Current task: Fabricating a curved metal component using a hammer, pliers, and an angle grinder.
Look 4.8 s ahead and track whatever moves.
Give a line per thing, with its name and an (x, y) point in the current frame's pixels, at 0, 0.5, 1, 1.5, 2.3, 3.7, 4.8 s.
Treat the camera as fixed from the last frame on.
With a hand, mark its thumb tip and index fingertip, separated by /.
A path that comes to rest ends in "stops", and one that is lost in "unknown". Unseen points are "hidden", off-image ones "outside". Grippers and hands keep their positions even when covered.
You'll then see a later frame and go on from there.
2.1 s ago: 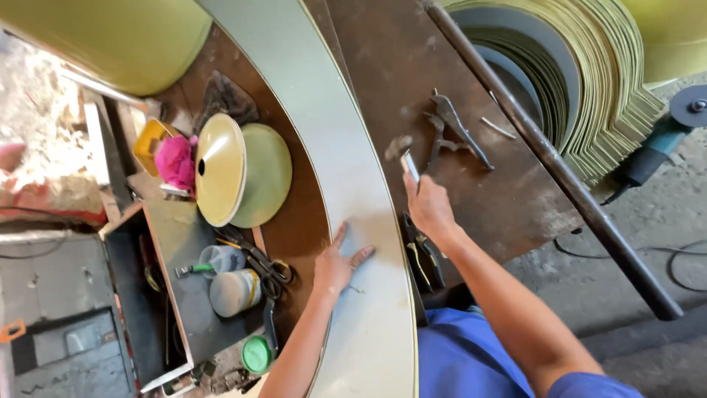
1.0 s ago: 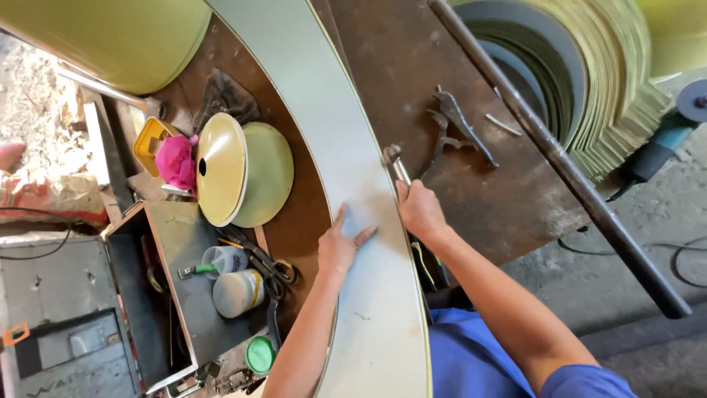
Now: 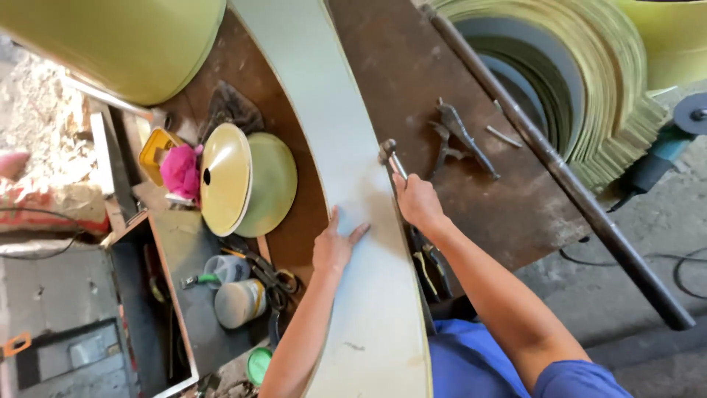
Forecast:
ball-peen hammer with metal handle: (401, 175) (409, 147) (426, 174) (461, 205) (451, 212) (436, 216) (412, 192)
curved pale sheet-metal strip: (356, 188) (354, 186) (362, 184) (364, 182) (364, 185) (364, 197) (366, 201)
left hand: (368, 223)/(330, 204) (367, 226)/(329, 206) (352, 208)/(325, 194) (364, 243)/(362, 256) (364, 225)/(358, 231) (367, 224)/(342, 233) (368, 226)/(342, 238)
right hand: (400, 173)/(407, 188) (397, 148)/(407, 167) (418, 173)/(426, 196) (442, 208)/(458, 225) (439, 225)/(455, 238) (431, 216)/(435, 233) (406, 195)/(422, 204)

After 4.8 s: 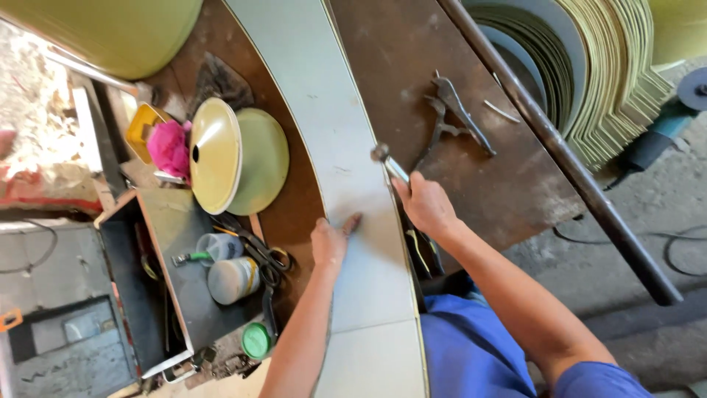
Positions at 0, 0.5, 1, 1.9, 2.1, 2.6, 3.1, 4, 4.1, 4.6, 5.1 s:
ball-peen hammer with metal handle: (402, 178) (404, 177) (413, 178) (445, 178) (418, 199) (424, 189) (412, 192) (399, 177) (397, 169) (423, 163) (436, 226)
left hand: (358, 213)/(332, 226) (358, 210)/(331, 222) (354, 212)/(325, 224) (411, 260)/(385, 210) (413, 259)/(391, 210) (413, 260)/(392, 209) (409, 269)/(393, 220) (408, 262)/(393, 218) (409, 262)/(394, 218) (410, 258)/(393, 218) (371, 222)/(326, 216)
right hand: (395, 181)/(413, 191) (401, 178)/(415, 189) (408, 177)/(409, 195) (432, 185)/(434, 201) (422, 189)/(420, 208) (415, 188)/(422, 205) (408, 194)/(421, 208) (392, 182)/(410, 187) (391, 180)/(409, 186) (416, 166)/(419, 184) (411, 229)/(436, 236)

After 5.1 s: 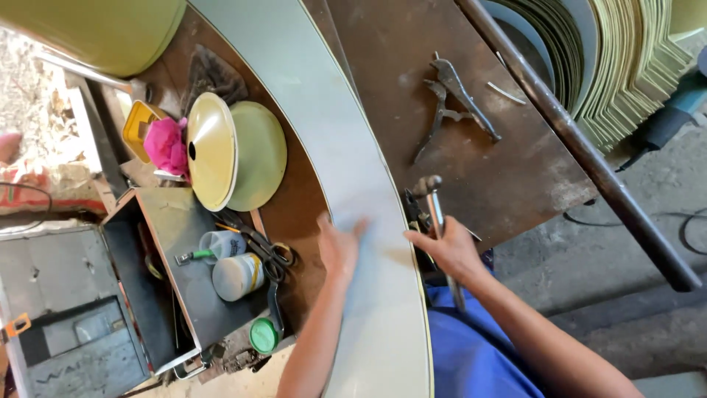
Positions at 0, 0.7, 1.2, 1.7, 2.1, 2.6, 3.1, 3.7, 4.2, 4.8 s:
ball-peen hammer with metal handle: (439, 222) (419, 135) (403, 166) (405, 172) (415, 145) (404, 171) (420, 139) (402, 168) (404, 157) (399, 173)
left hand: (372, 219)/(326, 214) (365, 206)/(327, 186) (368, 204)/(331, 184) (369, 215)/(328, 195) (361, 200)/(317, 183) (363, 194)/(319, 175) (358, 185)/(322, 168) (355, 193)/(321, 177) (356, 190)/(319, 174) (358, 210)/(327, 190)
right hand: (413, 227)/(439, 233) (408, 147)/(413, 166) (402, 163)/(410, 175) (399, 176)/(410, 190) (404, 159)/(410, 174) (399, 174)/(412, 189) (407, 152)/(414, 168) (396, 175)/(409, 189) (405, 159)/(411, 175) (398, 173)/(410, 187)

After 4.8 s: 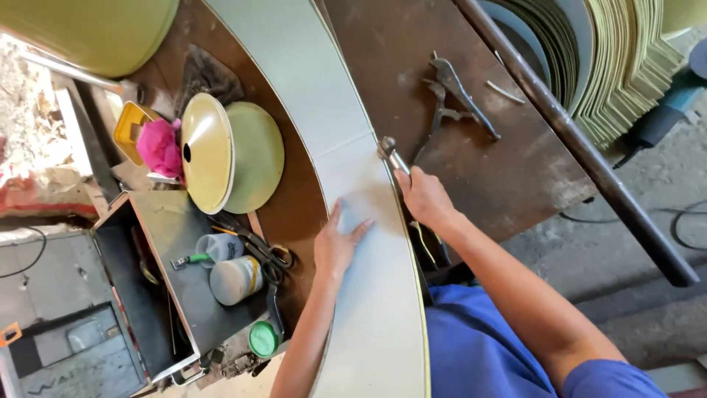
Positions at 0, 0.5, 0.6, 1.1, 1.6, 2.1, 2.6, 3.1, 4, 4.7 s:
ball-peen hammer with metal handle: (401, 168) (406, 165) (412, 155) (402, 165) (411, 148) (405, 162) (413, 152) (406, 167) (404, 165) (406, 173)
left hand: (361, 208)/(328, 188) (364, 203)/(330, 184) (361, 201)/(328, 179) (369, 224)/(335, 205) (348, 205)/(324, 186) (366, 216)/(332, 199) (353, 202)/(323, 186) (365, 217)/(334, 198) (367, 217)/(332, 199) (352, 194)/(324, 176)

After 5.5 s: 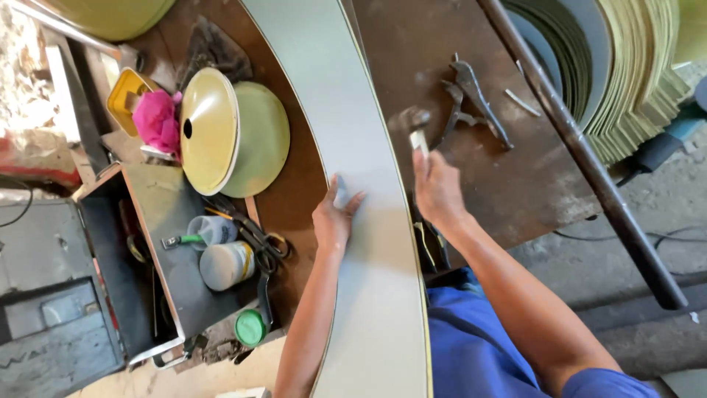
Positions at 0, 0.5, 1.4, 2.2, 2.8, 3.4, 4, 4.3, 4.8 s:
ball-peen hammer with metal handle: (421, 148) (410, 174) (432, 155) (424, 158) (425, 171) (417, 171) (445, 156) (420, 174) (416, 174)
left hand: (363, 198)/(336, 177) (360, 188)/(333, 168) (358, 201)/(337, 183) (364, 206)/(338, 184) (363, 186)/(334, 167) (373, 209)/(339, 189) (363, 187)/(334, 170) (365, 199)/(330, 176) (368, 194)/(336, 174)
right hand: (414, 157)/(419, 177) (416, 167)/(422, 184) (425, 165)/(428, 183) (417, 165)/(422, 186) (429, 163)/(429, 185) (416, 175)/(423, 194) (434, 164)/(431, 186) (416, 176)/(423, 194) (419, 168)/(424, 184)

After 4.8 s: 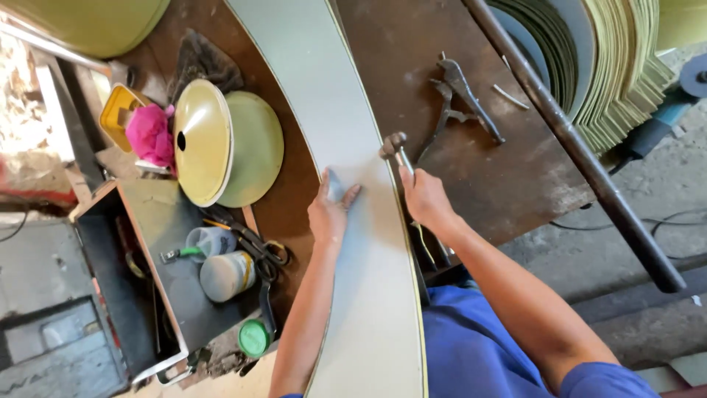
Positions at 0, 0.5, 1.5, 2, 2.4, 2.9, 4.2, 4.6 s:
ball-peen hammer with metal handle: (407, 167) (411, 169) (412, 164) (410, 158) (417, 153) (408, 160) (430, 147) (406, 162)
left hand: (358, 189)/(326, 169) (359, 205)/(334, 184) (358, 198)/(329, 178) (359, 196)/(331, 174) (352, 186)/(327, 167) (363, 203)/(335, 179) (353, 186)/(327, 169) (346, 183)/(325, 167)

